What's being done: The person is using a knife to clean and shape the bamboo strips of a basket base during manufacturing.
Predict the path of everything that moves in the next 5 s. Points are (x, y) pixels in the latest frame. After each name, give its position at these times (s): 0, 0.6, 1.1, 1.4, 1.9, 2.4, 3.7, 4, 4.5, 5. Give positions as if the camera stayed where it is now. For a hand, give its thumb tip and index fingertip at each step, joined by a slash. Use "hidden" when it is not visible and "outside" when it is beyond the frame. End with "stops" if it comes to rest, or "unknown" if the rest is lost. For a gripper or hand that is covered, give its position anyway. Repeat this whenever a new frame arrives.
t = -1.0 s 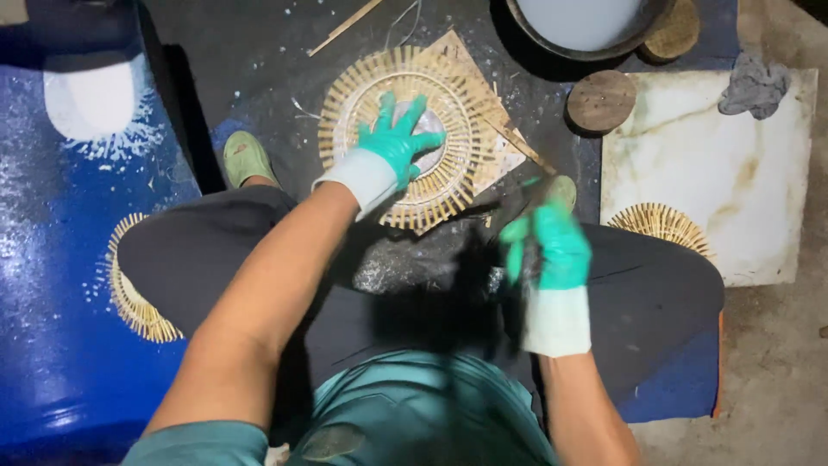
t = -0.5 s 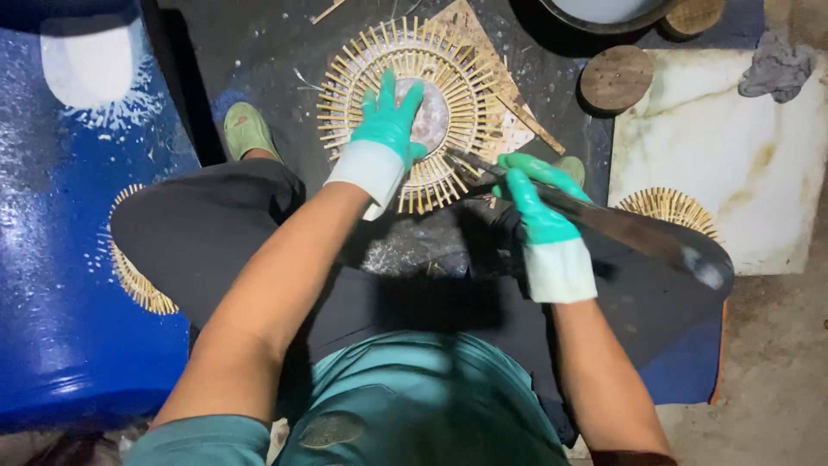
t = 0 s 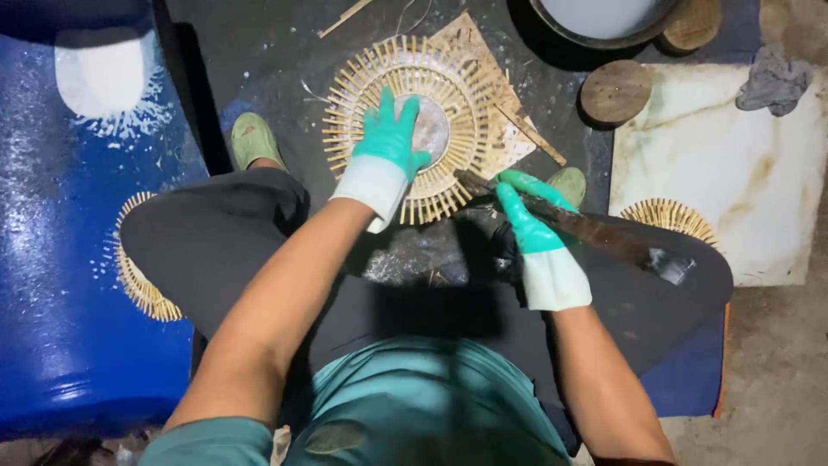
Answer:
long dark knife: (576, 225) (574, 231) (565, 226) (571, 222) (570, 226) (580, 223) (662, 109) (618, 113) (580, 110) (591, 181)
left hand: (425, 161)/(415, 100) (409, 168)/(426, 118) (428, 160)/(425, 96) (415, 156)/(436, 104) (436, 160)/(431, 99) (438, 158)/(444, 106) (326, 134)/(328, 143) (312, 124)/(318, 129) (317, 118)/(324, 124) (337, 141)/(328, 136)
right hand: (503, 193)/(504, 178) (497, 198)/(498, 182) (496, 198)/(496, 181) (504, 191)/(496, 175) (527, 185)/(504, 177) (514, 196)/(505, 179) (644, 104)/(627, 92) (605, 100)/(585, 102) (564, 102)/(551, 105) (533, 150)/(519, 149)

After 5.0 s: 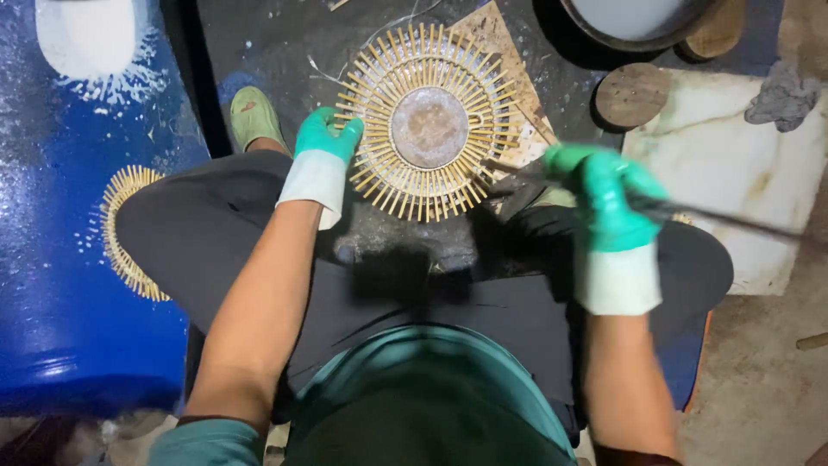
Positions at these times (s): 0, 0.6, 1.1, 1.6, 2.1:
long dark knife: (653, 205) (573, 279) (582, 267) (640, 243) (621, 238)
left hand: (359, 125)/(349, 118) (438, 160)/(428, 95) (426, 162)/(415, 99) (452, 177)/(438, 107) (445, 173)/(459, 110)
right hand: (594, 164)/(575, 160) (503, 226)/(498, 207) (514, 218)/(512, 198) (567, 194)/(563, 177) (548, 201)/(545, 184)

